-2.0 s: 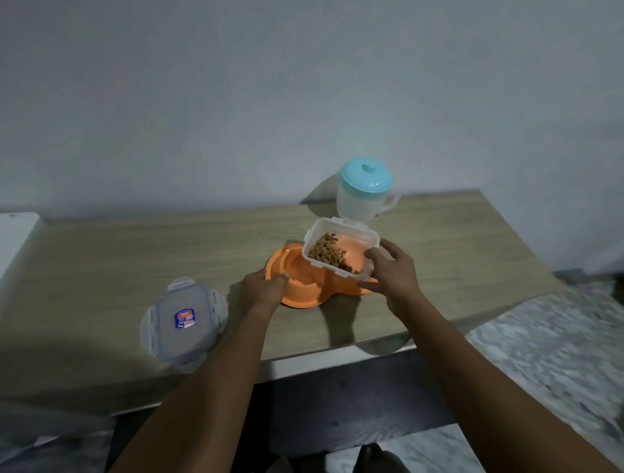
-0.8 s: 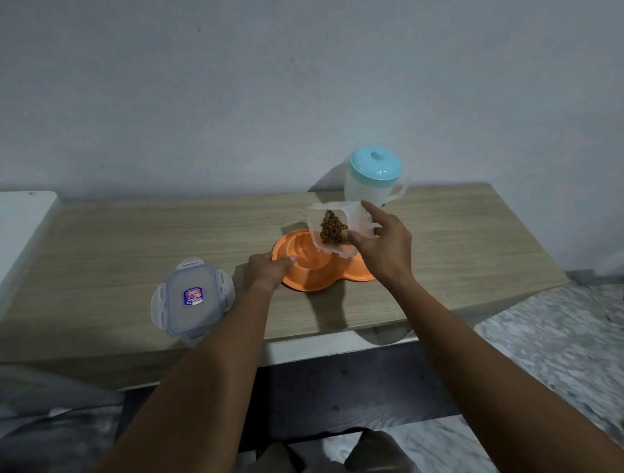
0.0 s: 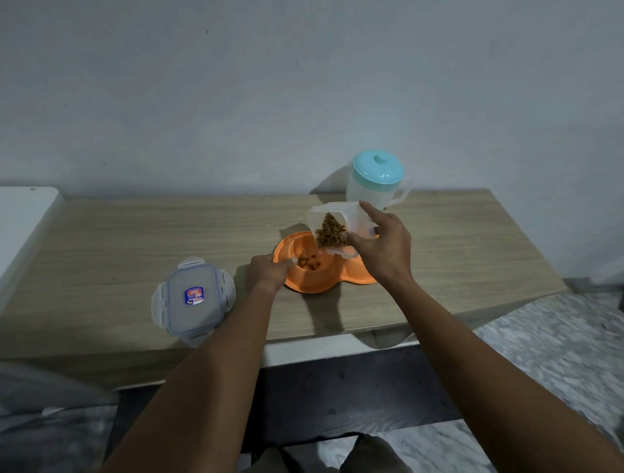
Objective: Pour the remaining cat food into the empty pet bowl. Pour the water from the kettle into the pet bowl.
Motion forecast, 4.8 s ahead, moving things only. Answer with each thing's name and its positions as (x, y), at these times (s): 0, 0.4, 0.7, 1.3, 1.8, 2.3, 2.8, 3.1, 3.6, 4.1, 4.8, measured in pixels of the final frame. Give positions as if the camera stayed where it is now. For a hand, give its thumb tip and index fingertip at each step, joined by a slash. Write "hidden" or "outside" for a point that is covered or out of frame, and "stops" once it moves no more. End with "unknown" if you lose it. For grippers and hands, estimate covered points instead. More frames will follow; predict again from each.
clear plastic food container: (341, 228) (338, 226) (337, 225) (336, 227) (341, 223) (254, 211) (236, 215) stops
orange double pet bowl: (330, 261) (330, 261) (329, 261) (330, 261) (329, 261) (331, 257) (331, 257) (330, 257) (350, 258) (348, 260) (345, 260)
clear pitcher with blue lid: (375, 181) (375, 181) (375, 181) (375, 181) (375, 181) (375, 181) (375, 181) (375, 181) (375, 181) (372, 184) (419, 196)
left hand: (297, 255)/(290, 265) (297, 256)/(288, 265) (298, 256)/(291, 265) (297, 256)/(290, 266) (293, 252)/(288, 268) (248, 265)/(236, 244) (241, 265)/(233, 255) (289, 248)/(287, 257) (314, 255)/(307, 257) (314, 255)/(302, 254) (311, 256)/(300, 257)
right hand: (344, 233)/(363, 200) (341, 232)/(359, 199) (340, 231)/(357, 199) (339, 232)/(357, 200) (358, 226)/(378, 220) (271, 211)/(281, 213) (258, 222)/(260, 219) (364, 237)/(367, 229) (402, 220)/(407, 217) (402, 164)/(395, 185) (445, 176)/(443, 195)

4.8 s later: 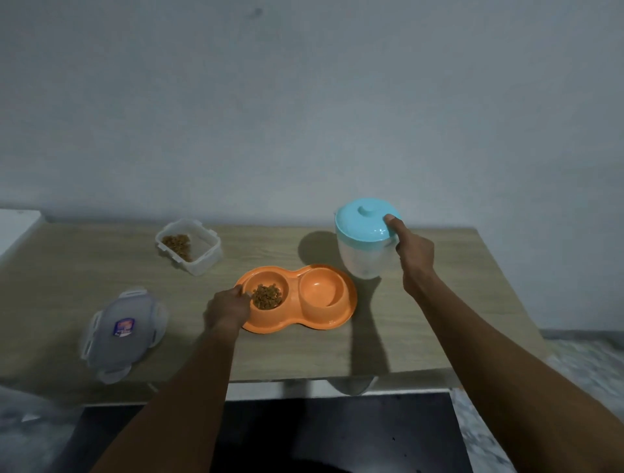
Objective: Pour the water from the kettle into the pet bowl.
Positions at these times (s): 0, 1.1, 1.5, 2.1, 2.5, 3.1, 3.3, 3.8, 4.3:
clear pitcher with blue lid: (367, 237) (367, 270) (370, 268) (375, 264) (370, 261) stops
right hand: (386, 219)/(388, 238) (337, 251)/(372, 261) (338, 249)/(375, 256) (343, 247)/(384, 252) (337, 246)/(378, 246) (333, 245)/(373, 246) (333, 243)/(373, 244) (334, 245)/(376, 248) (333, 245)/(371, 244)

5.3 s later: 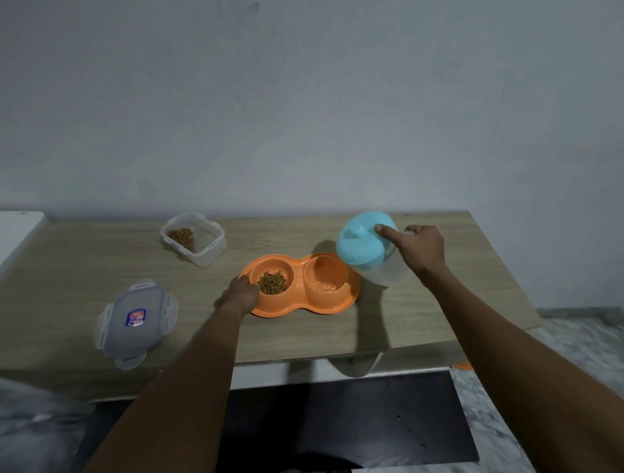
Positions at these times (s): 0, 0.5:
clear pitcher with blue lid: (373, 250) (356, 213)
right hand: (376, 227)/(399, 246) (372, 198)/(377, 219)

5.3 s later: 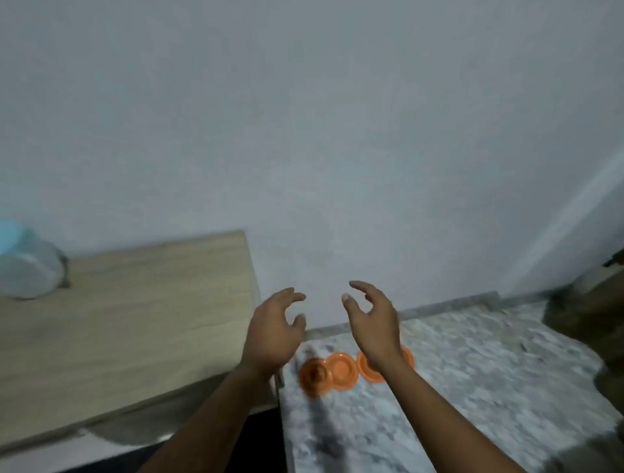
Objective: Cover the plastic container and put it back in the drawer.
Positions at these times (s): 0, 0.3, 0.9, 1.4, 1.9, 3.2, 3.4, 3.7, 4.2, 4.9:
left hand: (301, 318)/(304, 298) outside outside outside outside outside outside outside outside outside
right hand: (346, 294)/(348, 283) (114, 278)/(122, 255) outside outside outside outside outside outside outside outside

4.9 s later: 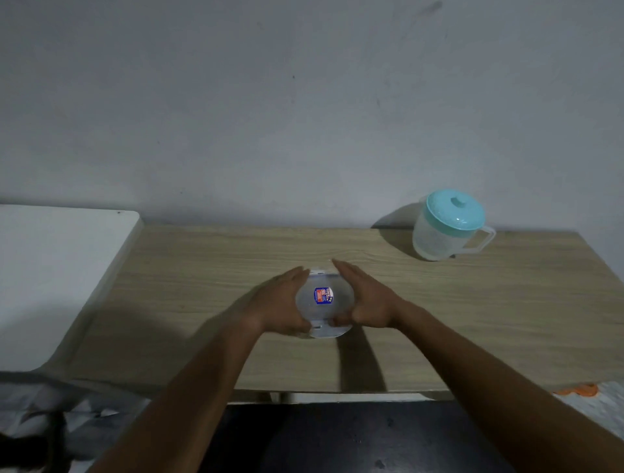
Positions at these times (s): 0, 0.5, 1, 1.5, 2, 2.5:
clear plastic food container: (323, 303) (322, 303) (323, 302) (339, 389) (342, 429) (319, 363)
clip-on lid with blue label: (323, 298) (323, 296) (323, 298) (356, 419) (350, 450) (321, 383)
left hand: (312, 330)/(303, 268) (306, 331)/(307, 267) (299, 304)/(291, 298) (317, 418)/(306, 390) (318, 453)/(308, 432) (307, 388)/(304, 386)
right hand: (331, 320)/(337, 262) (337, 328)/(329, 270) (359, 297)/(358, 325) (375, 397)/(369, 411) (375, 440)/(371, 442) (345, 376)/(341, 368)

